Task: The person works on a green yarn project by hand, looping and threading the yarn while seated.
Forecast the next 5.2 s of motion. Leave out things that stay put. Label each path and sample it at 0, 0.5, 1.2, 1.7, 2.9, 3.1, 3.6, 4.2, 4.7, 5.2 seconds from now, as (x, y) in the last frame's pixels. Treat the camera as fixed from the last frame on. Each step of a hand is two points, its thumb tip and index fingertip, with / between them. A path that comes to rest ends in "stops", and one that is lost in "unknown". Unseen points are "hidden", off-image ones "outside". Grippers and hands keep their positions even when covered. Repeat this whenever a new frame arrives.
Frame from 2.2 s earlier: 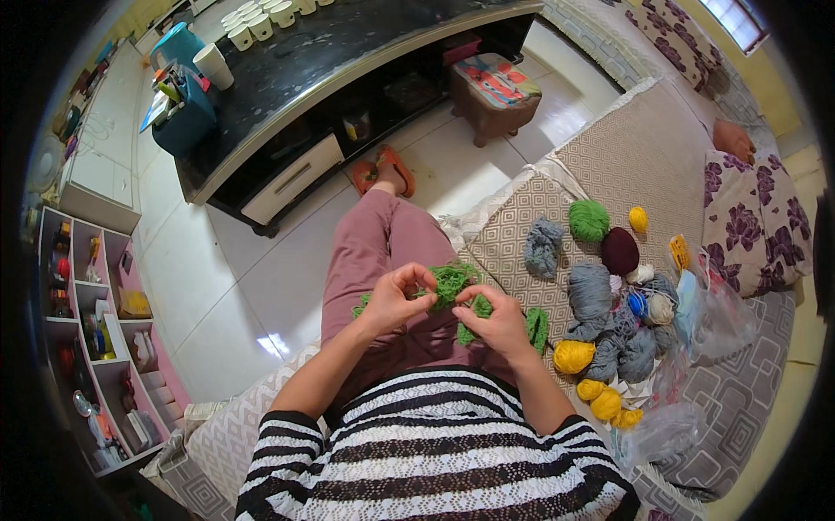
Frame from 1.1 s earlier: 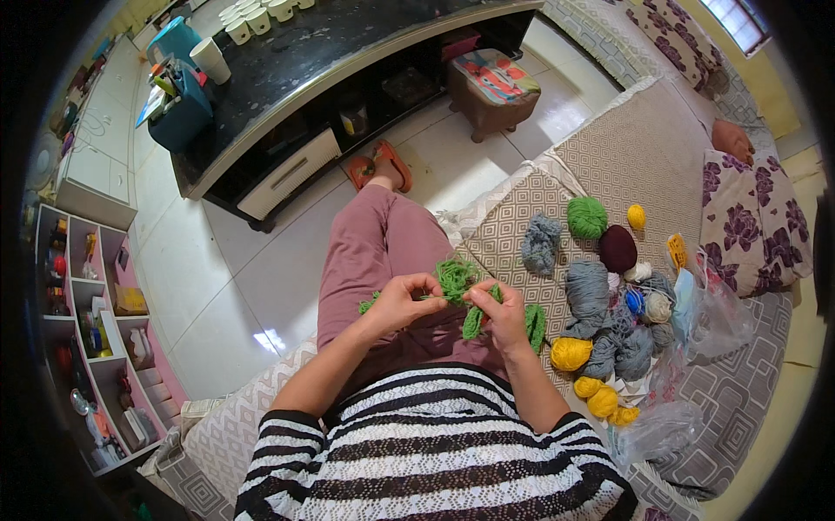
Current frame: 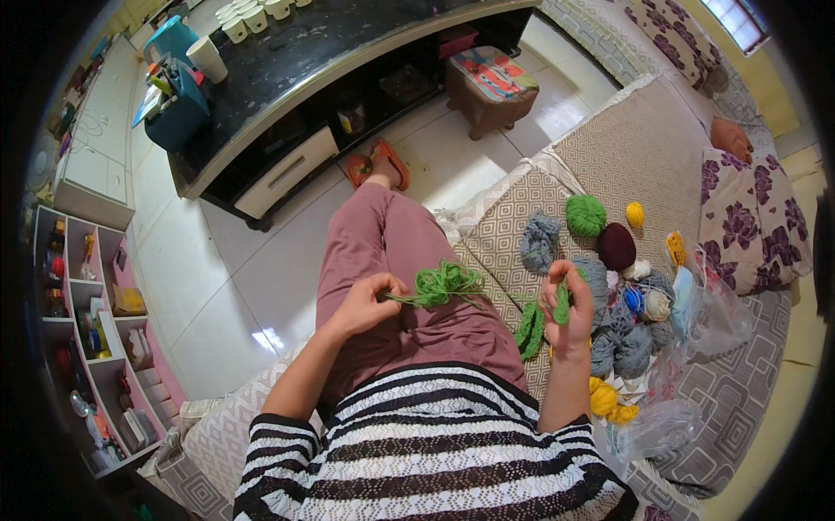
tangled green yarn bundle: (444, 283) (449, 275) (471, 293) (463, 290) (448, 288) (458, 284) (447, 292) (453, 298) (450, 300) (458, 292)
small green and orange crochet piece: (561, 303) (522, 316) (516, 325) (516, 324) (521, 320) (522, 320) (527, 336) (502, 315) (507, 313) (512, 306)
left hand: (397, 307)/(397, 297) (475, 328)/(490, 291) (468, 288)/(458, 288) (431, 268)/(434, 275) (423, 286)/(427, 263) (454, 295)/(456, 274) (442, 284)/(445, 282) (449, 294)/(451, 290) (452, 295)/(462, 290) (445, 293)/(448, 289)
right hand: (572, 269)/(555, 272) (532, 318)/(529, 301) (498, 309)/(503, 297) (502, 308)/(506, 300) (501, 320)/(518, 278) (502, 321)/(521, 278) (511, 327)/(525, 295) (487, 290)/(489, 285) (490, 290)/(489, 276) (492, 278)/(492, 279)

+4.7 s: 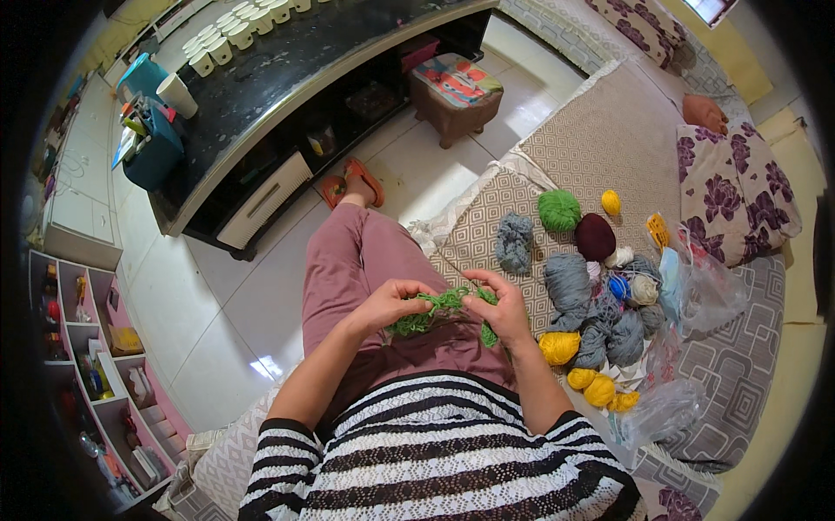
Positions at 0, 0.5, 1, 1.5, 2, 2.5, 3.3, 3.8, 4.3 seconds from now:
tangled green yarn bundle: (428, 311) (436, 302) (443, 298) (447, 295) (441, 298) (439, 295) (447, 301) (443, 304) (440, 303)
small green and orange crochet piece: (487, 318) (491, 310) (493, 306) (500, 316) (502, 306) (501, 310) (494, 299) (481, 303) (485, 305)
left hand: (430, 306)/(440, 300) (425, 304)/(428, 300) (443, 305)/(448, 293) (441, 294)/(445, 283) (441, 292)/(441, 287) (439, 285)/(437, 283) (448, 303)/(447, 292) (445, 294)/(448, 294) (435, 285)/(439, 288)
right hand: (467, 296)/(465, 283) (468, 285)/(469, 286) (470, 278)/(470, 281) (476, 295)/(480, 290) (473, 286)/(476, 274) (477, 298)/(475, 287) (477, 269)/(474, 271) (462, 283)/(467, 270) (466, 292)/(468, 268)

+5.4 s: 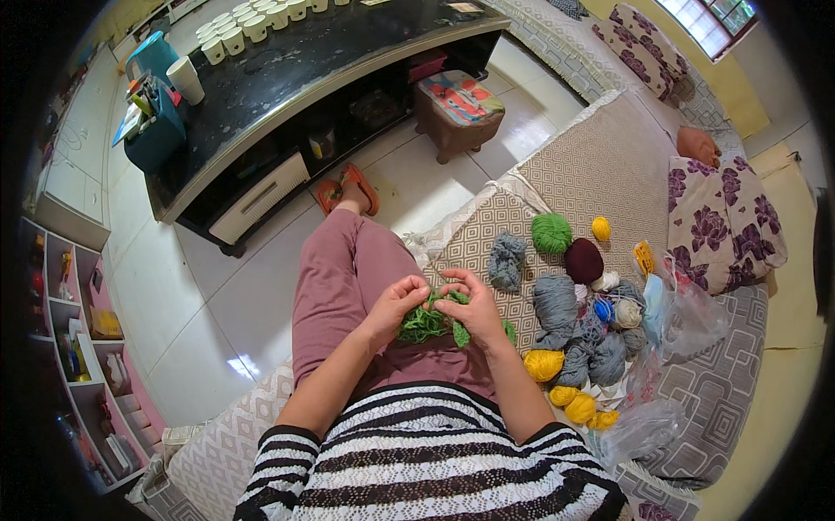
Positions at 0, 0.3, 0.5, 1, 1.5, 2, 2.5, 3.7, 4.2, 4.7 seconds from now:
small green and orange crochet piece: (461, 320) (472, 317) (479, 316) (481, 315) (483, 315) (483, 314) (483, 316) (564, 290) (581, 280) (594, 278)
left hand: (425, 288)/(425, 292) (420, 292)/(421, 291) (424, 297)/(428, 289) (430, 304)/(434, 296) (429, 310)/(432, 301) (429, 308)/(433, 301) (428, 303)/(426, 300) (410, 283)/(424, 313) (408, 283)/(427, 320) (422, 303)/(430, 323)
right hand: (441, 305)/(445, 277) (456, 299)/(460, 275) (463, 297)/(469, 275) (466, 294)/(474, 273) (469, 293)/(477, 274) (469, 292)/(477, 274) (468, 296)/(475, 278) (567, 256)/(557, 253) (587, 251)/(581, 243) (602, 248)/(597, 238)

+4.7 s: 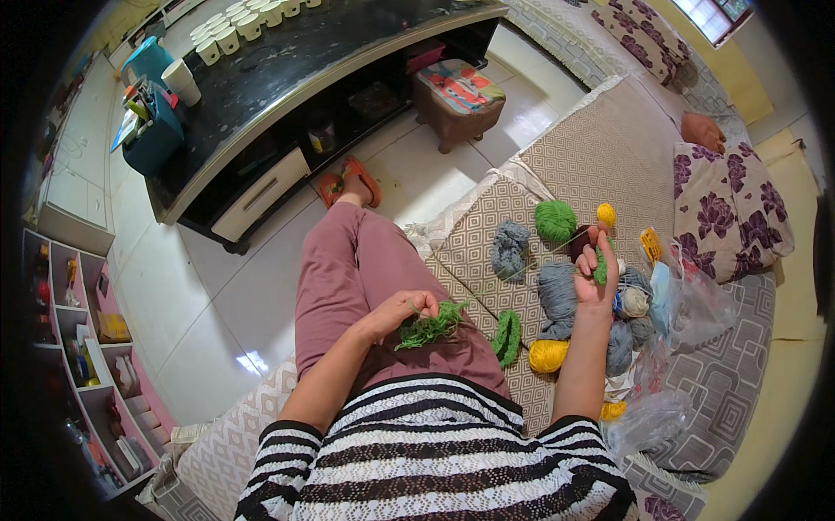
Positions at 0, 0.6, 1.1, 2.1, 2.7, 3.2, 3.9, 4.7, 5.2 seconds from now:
tangled green yarn bundle: (432, 326) (434, 321) (428, 319) (421, 319) (419, 318) (419, 319) (419, 318) (428, 305) (429, 314)
small green and orange crochet piece: (599, 266) (504, 311) (476, 329) (472, 331) (465, 335) (466, 331) (459, 327) (463, 326) (465, 323)
left hand: (423, 295)/(433, 314) (436, 319)/(435, 315) (427, 295)/(428, 298) (429, 297)/(428, 285) (427, 299)/(425, 285) (431, 305)/(427, 287) (427, 297)/(426, 285) (428, 293)/(420, 270) (436, 300)/(439, 296)
right hand: (606, 235)/(601, 225) (487, 284)/(483, 267) (453, 307)/(451, 305) (450, 312)/(453, 307) (446, 317)/(450, 311) (449, 310)/(453, 303) (445, 306)/(447, 299) (447, 300)/(447, 297) (449, 297)/(448, 294)

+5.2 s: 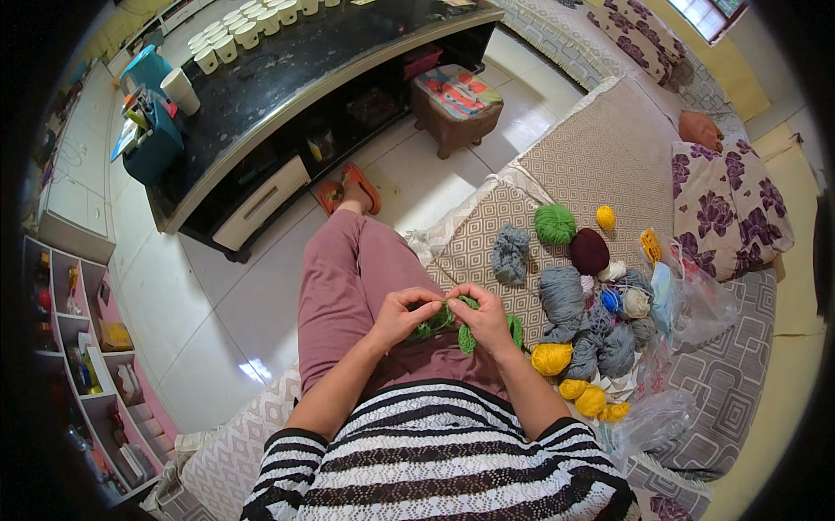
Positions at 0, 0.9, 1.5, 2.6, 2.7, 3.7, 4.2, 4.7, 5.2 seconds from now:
tangled green yarn bundle: (431, 320) (429, 315) (428, 311) (434, 308) (434, 306) (436, 314) (443, 303) (440, 317) (437, 309)
small green and orange crochet piece: (467, 328) (474, 322) (482, 314) (513, 296) (513, 296) (411, 322) (284, 321) (219, 298) (236, 301)
left hand: (438, 306)/(441, 302) (422, 287)/(427, 289) (422, 299)/(421, 289) (417, 318)/(422, 270) (418, 321)/(423, 271) (421, 330)/(425, 289) (280, 315)/(288, 302) (215, 292)/(217, 279) (227, 286)/(236, 272)
right hand: (450, 303)/(449, 300) (462, 293)/(460, 292) (471, 282)/(470, 282) (516, 278)/(514, 261) (518, 278)/(517, 260) (464, 317)/(464, 288) (448, 336)/(448, 317) (456, 353)/(454, 341) (438, 331)/(441, 315)

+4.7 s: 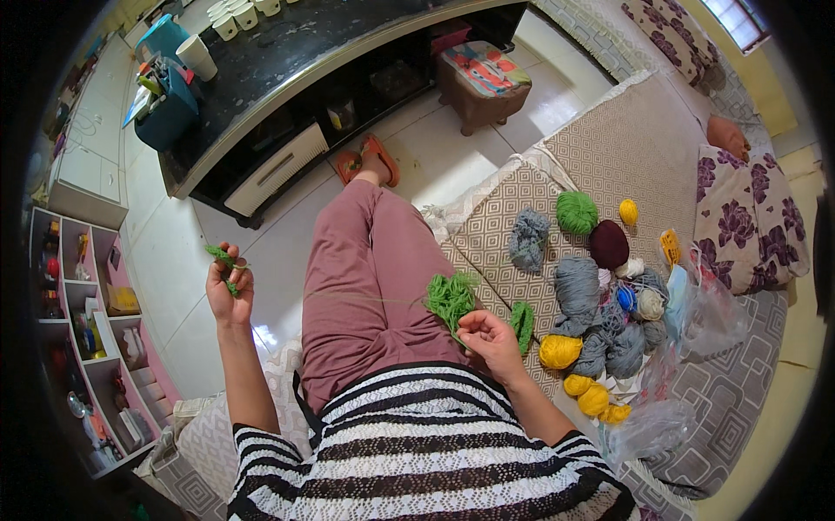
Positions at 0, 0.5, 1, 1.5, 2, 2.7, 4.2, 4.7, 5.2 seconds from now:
tangled green yarn bundle: (450, 298) (448, 289) (453, 290) (453, 289) (448, 291) (488, 274) (488, 274) (488, 274) (496, 282)
small green and orange crochet piece: (224, 264) (241, 268) (404, 268) (414, 274) (403, 264) (440, 324) (505, 331) (518, 355) (581, 355)
left hand: (220, 258)/(223, 245) (233, 253)/(243, 238) (424, 293)/(421, 263) (428, 298)/(434, 278) (423, 280)/(421, 279) (430, 327)/(446, 283) (476, 350)/(479, 345) (457, 288)/(468, 267) (478, 273)/(480, 261)
right hand: (463, 336)/(463, 324) (447, 313)/(452, 296) (459, 286)/(466, 281) (480, 270)/(485, 272) (482, 276)/(479, 271) (435, 333)/(437, 308) (507, 344)/(504, 313) (508, 377)/(505, 367) (566, 355)/(570, 348)

